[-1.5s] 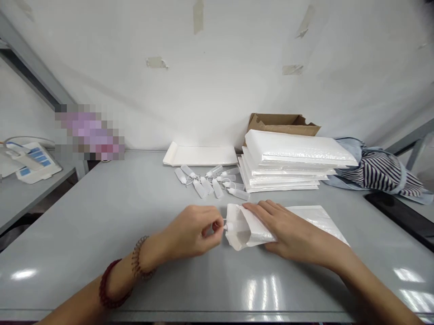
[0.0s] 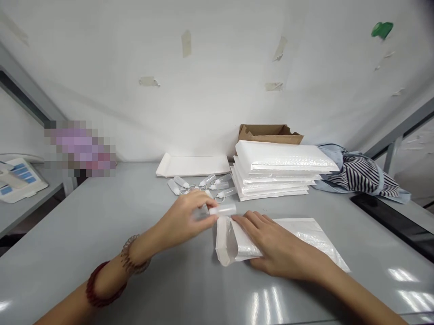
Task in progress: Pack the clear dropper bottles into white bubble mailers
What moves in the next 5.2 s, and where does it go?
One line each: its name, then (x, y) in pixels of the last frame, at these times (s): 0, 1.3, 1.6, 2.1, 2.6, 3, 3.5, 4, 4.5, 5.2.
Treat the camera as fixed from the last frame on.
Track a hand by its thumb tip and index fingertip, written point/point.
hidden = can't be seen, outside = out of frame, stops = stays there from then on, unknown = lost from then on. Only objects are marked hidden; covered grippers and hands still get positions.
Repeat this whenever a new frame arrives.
white bubble mailer: (281, 242) (272, 246) (273, 247) (273, 246) (275, 245) (277, 247) (273, 246) (278, 247) stops
left hand: (214, 213)/(218, 209) (226, 260)/(221, 281) (231, 259)/(222, 275) (227, 258)/(221, 280) (229, 254)/(216, 268) (237, 241)/(221, 264) (220, 228)/(213, 246) (213, 245)/(206, 254) (224, 245)/(219, 259) (216, 252)/(229, 244)
right hand: (256, 256)/(231, 221) (240, 268)/(218, 229) (237, 269)/(217, 231) (237, 269)/(218, 232) (241, 260)/(222, 225) (242, 262)/(222, 226) (226, 293)/(223, 217) (230, 252)/(235, 251) (231, 261)/(225, 243) (234, 245)/(218, 236)

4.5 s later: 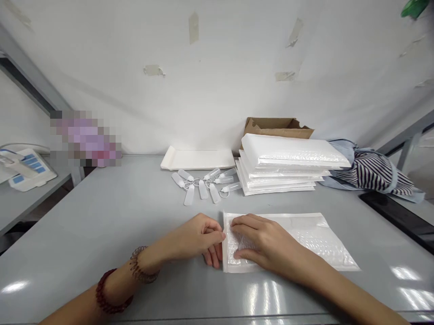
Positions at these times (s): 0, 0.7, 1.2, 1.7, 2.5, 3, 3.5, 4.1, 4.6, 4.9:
white bubble mailer: (286, 242) (285, 241) (288, 240) (289, 237) (288, 238) (284, 229) (293, 213) (296, 214) (300, 212) (300, 213)
left hand: (229, 238)/(224, 252) (221, 245)/(234, 238) (229, 265)/(236, 261) (234, 258)/(242, 264) (249, 290)/(251, 289) (241, 236)/(248, 232) (268, 217)/(271, 236) (227, 185)/(220, 200) (172, 162)/(169, 157) (180, 158)/(176, 155)
right hand: (236, 254)/(230, 236) (240, 238)/(223, 229) (236, 239)/(222, 222) (240, 233)/(225, 216) (244, 239)/(226, 222) (259, 231)/(232, 213) (325, 187)/(311, 188) (280, 228)/(276, 217) (261, 214)/(263, 230) (262, 209)/(268, 227)

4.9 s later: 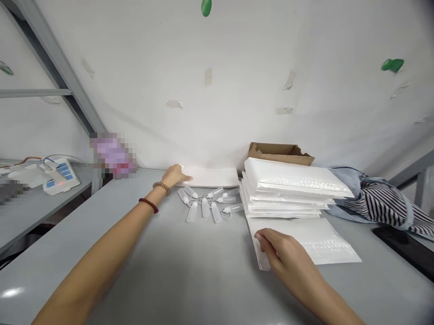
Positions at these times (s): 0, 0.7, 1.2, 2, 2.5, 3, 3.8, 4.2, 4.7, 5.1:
white bubble mailer: (207, 176) (195, 250) (269, 264) (258, 274) (254, 270) (258, 277) (260, 265) (259, 263) (260, 264) (261, 267)
clear dropper bottle: (192, 212) (192, 212) (192, 212) (192, 212) (192, 212) (192, 211) (206, 232) (211, 239) hidden hidden
left hand: (187, 174)/(184, 171) (158, 209)/(141, 215) (219, 266)/(214, 266) (218, 252)/(216, 267) (224, 258)/(235, 264) (191, 212)/(186, 214) (209, 243)/(207, 245) (208, 236)/(213, 239) (194, 219)/(201, 215) (178, 208)/(185, 207)
right hand: (261, 233)/(267, 253) (265, 238)/(260, 230) (242, 298)/(226, 241) (237, 278)/(219, 247) (245, 286)/(219, 243) (243, 289)/(217, 250) (242, 268)/(228, 236) (241, 270)/(228, 237) (241, 272)/(227, 239) (242, 273)/(225, 240)

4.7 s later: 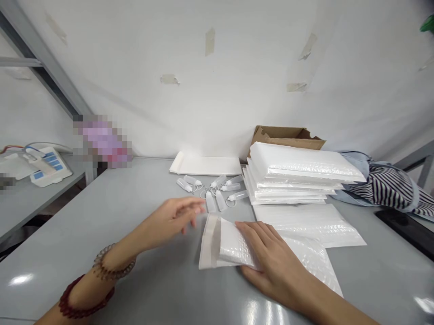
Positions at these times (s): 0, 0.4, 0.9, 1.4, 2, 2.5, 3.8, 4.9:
white bubble mailer: (270, 253) (271, 255) (268, 251) (266, 254) (268, 260) (264, 260) (271, 254) (268, 252)
clear dropper bottle: (184, 185) (186, 193) (215, 232) hidden hidden hidden hidden hidden
clear dropper bottle: (193, 181) (193, 181) (193, 181) (193, 181) (193, 181) (193, 181) (185, 198) (190, 232)
left hand: (199, 211)/(206, 206) (181, 200)/(188, 198) (213, 232)/(215, 230) (213, 243)/(211, 250) (207, 249)/(213, 268) (223, 259)/(224, 267) (190, 201)/(182, 207) (193, 209)/(196, 210)
right hand: (250, 261)/(234, 229) (250, 261)/(233, 231) (245, 254)/(236, 224) (244, 260)/(229, 229) (245, 269)/(227, 237) (245, 270)/(229, 233) (246, 262)/(239, 222) (245, 259)/(239, 219)

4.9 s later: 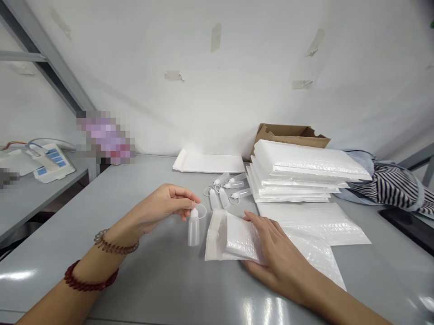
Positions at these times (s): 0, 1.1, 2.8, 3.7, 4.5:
white bubble mailer: (273, 248) (259, 247) (271, 253) (288, 240) (320, 226)
left hand: (197, 205)/(200, 206) (199, 211)/(198, 215) (217, 237)/(221, 248) (229, 237)/(230, 247) (282, 218)/(271, 235)
right hand: (249, 255)/(243, 215) (246, 267)/(231, 226) (228, 283)/(214, 266) (295, 244)/(285, 237) (339, 199)/(351, 220)

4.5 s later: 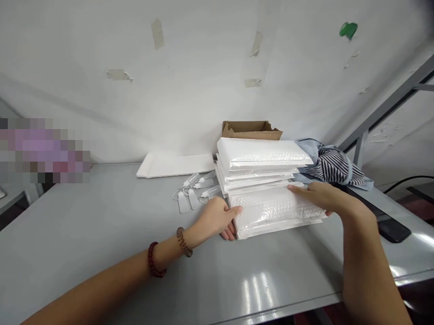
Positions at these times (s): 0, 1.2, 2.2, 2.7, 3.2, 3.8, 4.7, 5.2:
white bubble mailer: (277, 209) (264, 207) stops
white bubble mailer: (176, 164) (176, 164) (174, 164) (169, 164) (161, 164) (211, 219) (241, 235) (229, 242)
right hand: (291, 183)/(302, 200) outside (173, 175)/(174, 170) unknown

